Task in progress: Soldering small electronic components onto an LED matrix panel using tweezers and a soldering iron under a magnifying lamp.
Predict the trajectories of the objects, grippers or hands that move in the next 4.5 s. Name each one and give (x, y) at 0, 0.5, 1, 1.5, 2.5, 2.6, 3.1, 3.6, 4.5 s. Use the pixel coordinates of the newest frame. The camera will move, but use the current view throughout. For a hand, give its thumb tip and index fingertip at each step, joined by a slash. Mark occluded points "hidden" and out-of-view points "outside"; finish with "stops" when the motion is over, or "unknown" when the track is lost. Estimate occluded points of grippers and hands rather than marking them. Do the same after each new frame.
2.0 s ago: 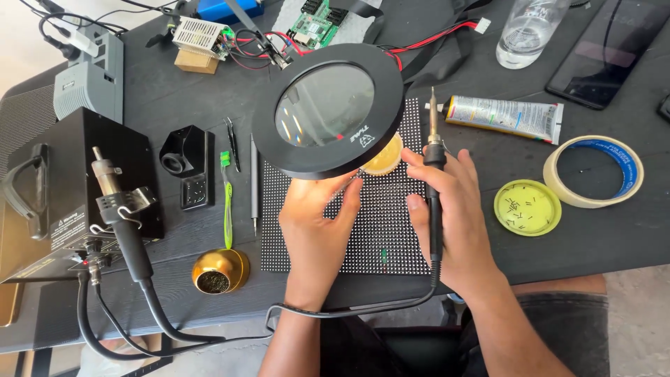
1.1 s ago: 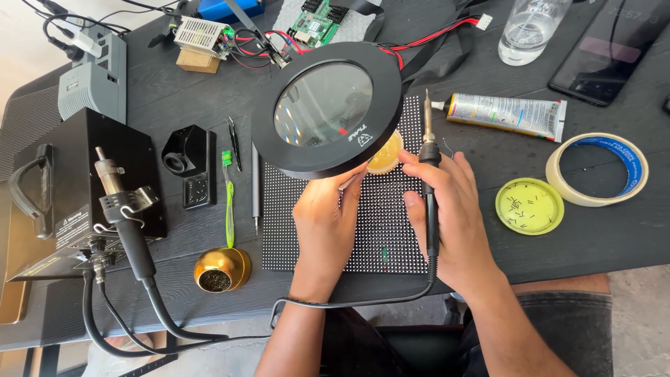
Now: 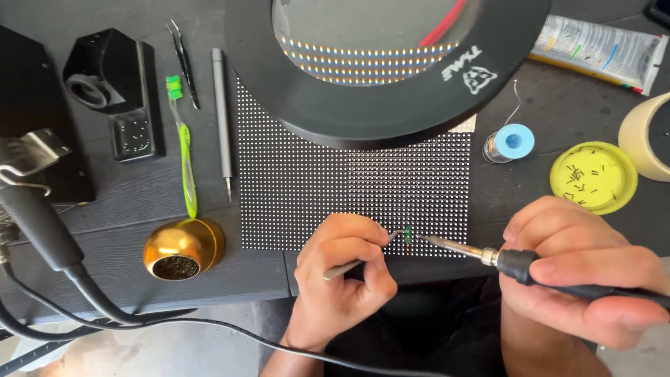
black-handled soldering iron: (550, 274) (526, 274) (511, 270) (506, 270) (504, 268) (504, 268) (537, 263) (545, 239) (319, 273)
silver curved tweezers: (361, 259) (366, 258) (367, 258) (368, 259) (357, 260) (357, 260) (334, 220) (312, 186) (314, 195)
left hand: (373, 244)/(374, 254) (378, 243)/(378, 251) (378, 242)/(378, 251) (378, 244)/(379, 253) (369, 244)/(369, 252) (369, 246)/(370, 252) (343, 222)/(314, 227) (310, 190)/(301, 200) (277, 321)/(271, 269)
right hand: (654, 322)/(557, 266) (594, 303)/(517, 268) (562, 291)/(496, 264) (551, 288)/(490, 263) (552, 290)/(492, 262) (551, 291)/(491, 263) (605, 321)/(545, 251) (537, 264)/(524, 210) (519, 155)/(533, 110)

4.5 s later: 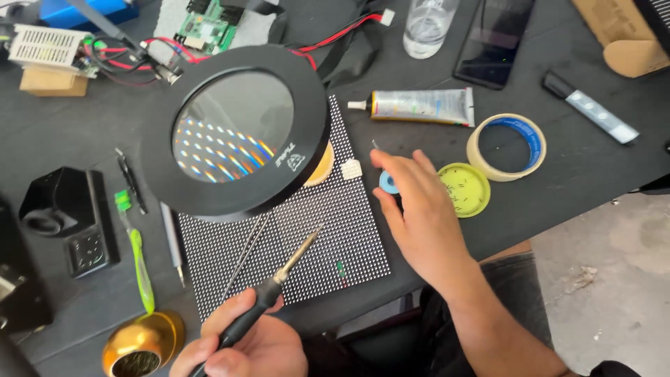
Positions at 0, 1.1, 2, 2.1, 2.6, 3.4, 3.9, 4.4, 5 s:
black-handled soldering iron: (246, 317) (228, 319) (231, 321) (231, 321) (232, 320) (273, 340) (307, 340) stops
blue spool of solder wire: (389, 183) (392, 245) (396, 249) (396, 249) (397, 249) (408, 225) stops
left hand: (209, 365)/(207, 326) (192, 346)/(196, 330) (193, 348)/(199, 329) (192, 349)/(198, 329) (193, 347)/(199, 327) (272, 338)/(288, 344) (316, 327)/(326, 340) stops
right hand: (379, 188)/(372, 157) (339, 232)/(343, 226) (346, 230)/(347, 232) (346, 230)/(347, 232) (346, 227)/(351, 230) (367, 202)/(369, 199) (363, 202)/(365, 198) stops

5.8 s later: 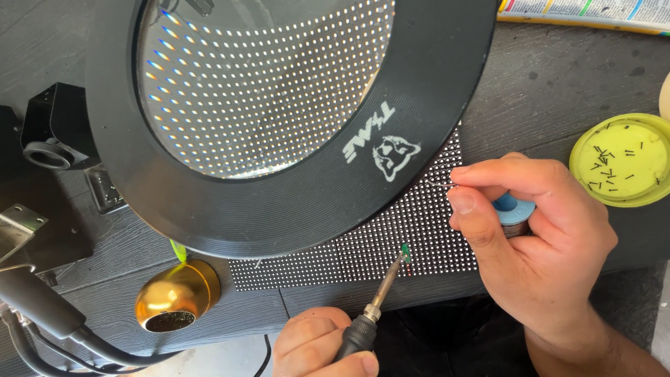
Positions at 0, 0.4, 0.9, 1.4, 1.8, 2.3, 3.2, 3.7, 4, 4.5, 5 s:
black-handled soldering iron: (347, 356) (350, 356) (354, 355) (342, 358) (340, 359) (345, 357) (348, 358) (348, 358) (346, 356) (328, 350) (334, 349)
left hand: (363, 336)/(370, 359) (365, 338)/(373, 359) (366, 336)/(375, 359) (360, 345)/(363, 362) (351, 332)/(360, 365) (348, 347)/(368, 364) (355, 347)/(372, 367) (355, 350)/(370, 366) (352, 344)/(366, 363) (355, 334)/(351, 364) (356, 331)/(360, 360)

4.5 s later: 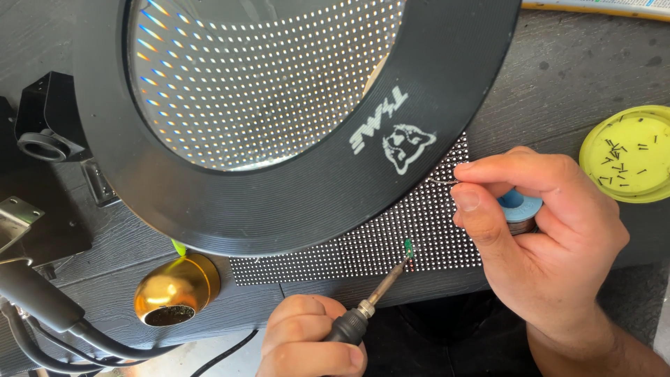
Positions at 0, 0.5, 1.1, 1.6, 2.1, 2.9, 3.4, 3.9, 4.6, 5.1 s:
black-handled soldering iron: (331, 348) (337, 346) (342, 350) (343, 351) (348, 354) (350, 354) (351, 354) (348, 356) (309, 362) outside
blue spool of solder wire: (519, 210) (520, 210) (520, 210) (520, 210) (521, 210) (521, 209) (519, 210) (520, 210) (546, 162) (492, 148)
left hand: (358, 332)/(354, 362) (359, 328)/(364, 358) (351, 339)/(363, 364) (356, 337)/(365, 363) (356, 342)/(369, 362) (349, 353)/(370, 364) (354, 349)/(373, 365) (359, 342)/(370, 368) outside/(306, 367) outside
right hand: (463, 180)/(467, 172) (464, 182)/(468, 174) (466, 181)/(470, 174) (464, 182)/(468, 174) (466, 181)/(470, 174) (465, 179)/(470, 172) (465, 179)/(469, 172) (466, 181)/(470, 174) (533, 171)/(567, 118) (485, 200)/(462, 154)

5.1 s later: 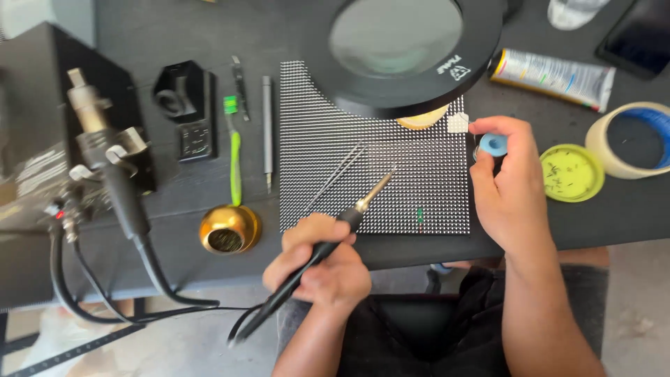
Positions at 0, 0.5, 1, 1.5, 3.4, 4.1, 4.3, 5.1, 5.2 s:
black-handled soldering iron: (325, 248) (210, 314) (208, 335) (336, 294) (394, 264) (394, 263) (394, 263) (406, 283) (406, 282)
silver curved tweezers: (335, 177) (335, 177) (345, 169) (545, 168) (487, 233) stops
left hand: (307, 278)/(302, 254) (199, 334)/(208, 311) (212, 363)/(229, 315) (332, 322)/(320, 315) (352, 260)/(375, 283) (364, 255)/(384, 279) (367, 253)/(386, 277) (374, 270)/(389, 300) (374, 269)/(389, 299)
right hand: (490, 157)/(479, 127) (338, 220)/(310, 207) (327, 190)/(320, 192) (495, 193)/(505, 167) (439, 210)/(436, 207) stops

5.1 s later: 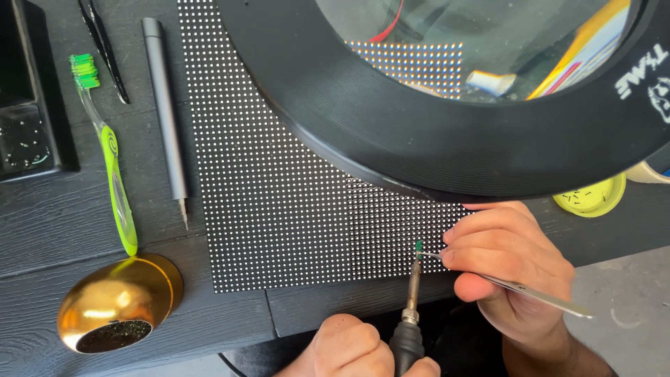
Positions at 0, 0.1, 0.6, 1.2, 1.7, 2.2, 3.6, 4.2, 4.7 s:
black-handled soldering iron: (405, 362) (405, 363) (405, 363) (404, 364) (403, 364) (397, 366) outside outside outside
silver curved tweezers: (506, 283) (506, 283) (506, 281) (506, 283) (506, 282) (512, 284) outside (403, 334) (395, 291)
left hand: (356, 341)/outside (356, 340)/outside (361, 332)/outside (353, 343)/outside (343, 349)/outside (373, 336)/(417, 365) unknown
right hand: (465, 290)/(447, 264) (465, 291)/(447, 266) (465, 289)/(447, 265) (464, 290)/(447, 264) (465, 291)/(448, 265) (470, 289)/(452, 264) outside outside outside

